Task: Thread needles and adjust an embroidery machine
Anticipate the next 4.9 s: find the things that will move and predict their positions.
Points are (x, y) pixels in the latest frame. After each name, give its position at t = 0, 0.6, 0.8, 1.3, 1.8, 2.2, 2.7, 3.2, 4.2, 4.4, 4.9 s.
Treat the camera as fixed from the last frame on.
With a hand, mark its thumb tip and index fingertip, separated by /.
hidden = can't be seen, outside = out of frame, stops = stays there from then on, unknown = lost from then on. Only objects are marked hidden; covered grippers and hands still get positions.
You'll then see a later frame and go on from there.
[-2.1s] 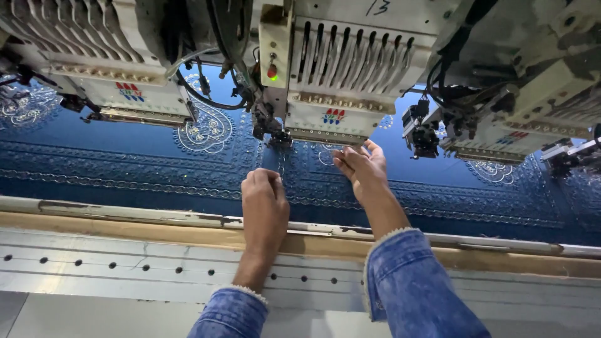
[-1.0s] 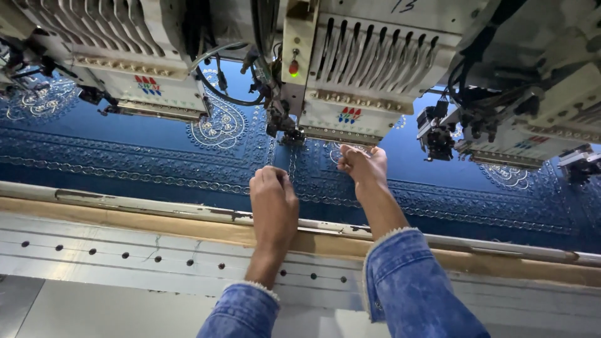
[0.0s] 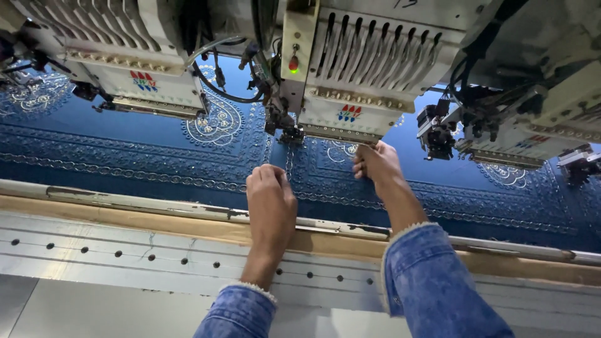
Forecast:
thin white embroidery thread: (358, 150) (344, 183) (343, 200) (350, 159) (355, 133) (358, 145) hidden hidden hidden hidden hidden
left hand: (280, 178)/(284, 176) (301, 182)/(300, 181) (346, 194)/(346, 196) (352, 207)/(359, 213) (324, 195)/(340, 194) (315, 191)/(328, 190) (286, 180)/(291, 176) (278, 176)/(280, 180) (405, 179)/(401, 179) (395, 157)/(392, 159) (405, 166)/(395, 176)
right hand: (358, 150)/(359, 149) (347, 215)/(347, 211) (332, 241)/(334, 233) (361, 148)/(352, 152) (350, 130)/(355, 143) (357, 149)/(352, 147) (312, 196)/(323, 171) (301, 213)/(302, 195) (424, 215)/(429, 200) (416, 220)/(424, 201) (428, 224)/(426, 206)

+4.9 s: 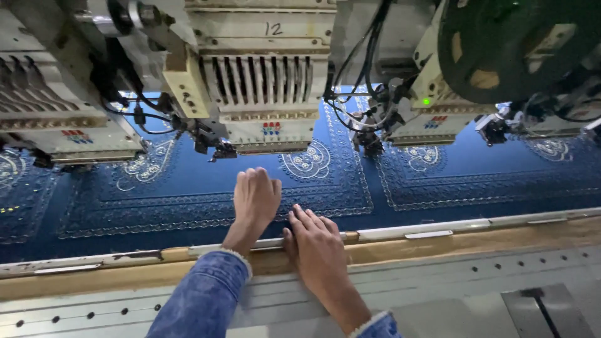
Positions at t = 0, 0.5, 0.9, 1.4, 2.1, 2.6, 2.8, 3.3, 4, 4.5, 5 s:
left hand: (271, 177)/(266, 189) (251, 188)/(258, 197) (266, 187)/(266, 198) (274, 191)/(268, 204) (279, 195)/(274, 207) (281, 192)/(275, 205) (282, 193)/(278, 209) (221, 212)/(234, 238) outside outside unknown
right hand: (287, 231)/(288, 213) (288, 212)/(295, 191) (278, 207)/(283, 180) (288, 201)/(315, 175) (285, 166)/(314, 143) (288, 184)/(315, 157) (294, 199)/(316, 173) (285, 245)/(285, 221) outside outside unknown

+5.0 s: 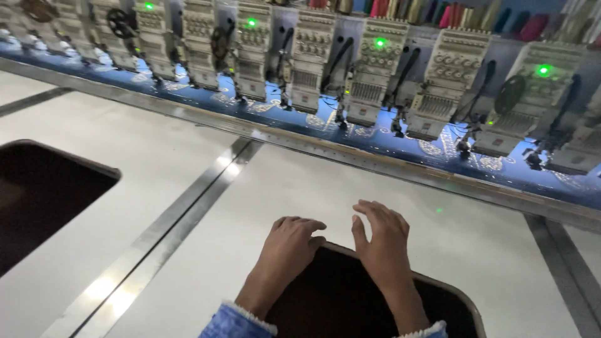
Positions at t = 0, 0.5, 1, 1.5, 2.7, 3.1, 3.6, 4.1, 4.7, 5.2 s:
left hand: (322, 241)/(325, 227) (209, 264)/(190, 231) outside/(150, 332) (78, 282)/(70, 257) (179, 156)/(186, 148) (221, 142)/(226, 136) (274, 148)/(276, 148) (308, 147)/(311, 148) (315, 145)/(318, 144) (313, 148)/(313, 149)
right hand: (354, 220)/(353, 208) (255, 268)/(257, 244) (219, 337)/(218, 305) (125, 270)/(129, 245) (195, 167)/(207, 160) (230, 153)/(240, 146) (279, 153)/(287, 148) (305, 163)/(311, 159) (299, 165)/(303, 160) (297, 163)/(301, 157)

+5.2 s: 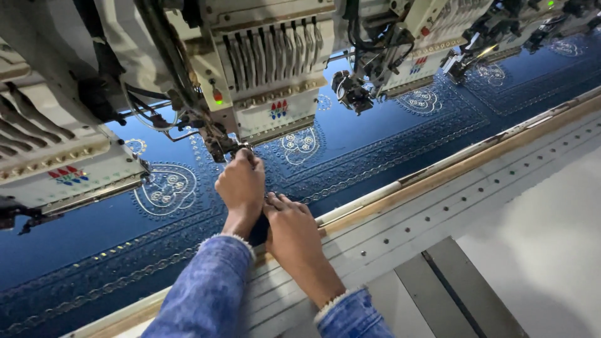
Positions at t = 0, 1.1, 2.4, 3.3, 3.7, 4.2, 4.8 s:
thin white embroidery thread: (250, 150) (314, 153) (305, 144) (318, 153) (308, 152) (313, 186) (334, 168)
left hand: (255, 161)/(252, 160) (256, 179)/(275, 189) (256, 183)/(268, 198) (290, 187)/(304, 182) (287, 191)/(301, 183) (285, 181)/(297, 170) (314, 187)/(327, 185)
right hand: (271, 227)/(261, 205) (320, 146)/(322, 138) (308, 145)/(317, 136) (320, 151)/(319, 148) (314, 152)/(309, 149) (328, 181)/(323, 182) (344, 150)/(340, 149)

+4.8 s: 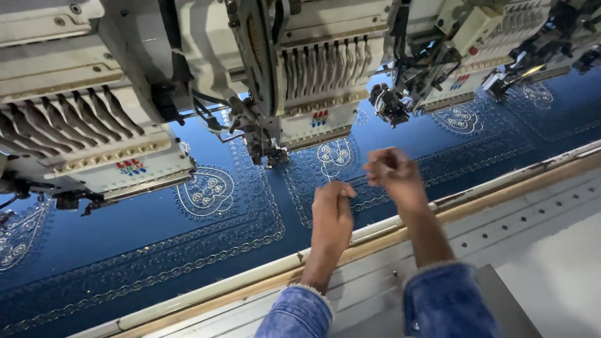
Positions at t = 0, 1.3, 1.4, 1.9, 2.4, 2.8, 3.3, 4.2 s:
thin white embroidery thread: (362, 176) (340, 134) (342, 134) (331, 163) hidden hidden hidden hidden
left hand: (341, 193)/(354, 192) (338, 198)/(353, 194) (338, 195)/(351, 194) (294, 196)/(307, 196) (270, 209)/(282, 208) (270, 208)/(286, 208) (245, 226)/(256, 224) (171, 227)/(186, 248)
right hand: (372, 159)/(368, 157) (339, 130)/(342, 138) (336, 131)/(336, 138) (336, 166)/(330, 160) (329, 168)/(327, 159) (324, 184)/(333, 178) (295, 217)/(312, 214) (230, 198)/(231, 204)

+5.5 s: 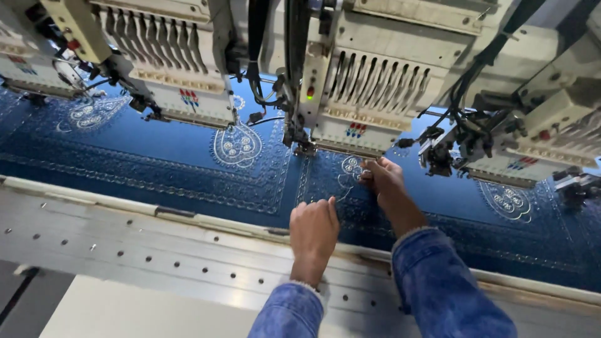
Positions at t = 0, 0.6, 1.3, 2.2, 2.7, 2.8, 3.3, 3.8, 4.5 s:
thin white embroidery thread: (347, 192) (343, 192) (347, 205) (357, 163) hidden hidden hidden hidden hidden
left hand: (334, 199)/(327, 219) (326, 199)/(320, 219) (331, 200)/(347, 210) (336, 214)/(346, 218) (303, 157)/(307, 153) (301, 151)/(305, 146) (304, 152)/(301, 148) (307, 177)/(309, 175) (311, 204)/(315, 197)
right hand: (363, 161)/(367, 161) (363, 178)/(360, 175) (372, 205)/(358, 207) (365, 171)/(359, 163) (330, 200)/(322, 196) (331, 201)/(321, 194) (326, 207)/(320, 197) (329, 203)/(322, 197) (323, 144)/(321, 145)

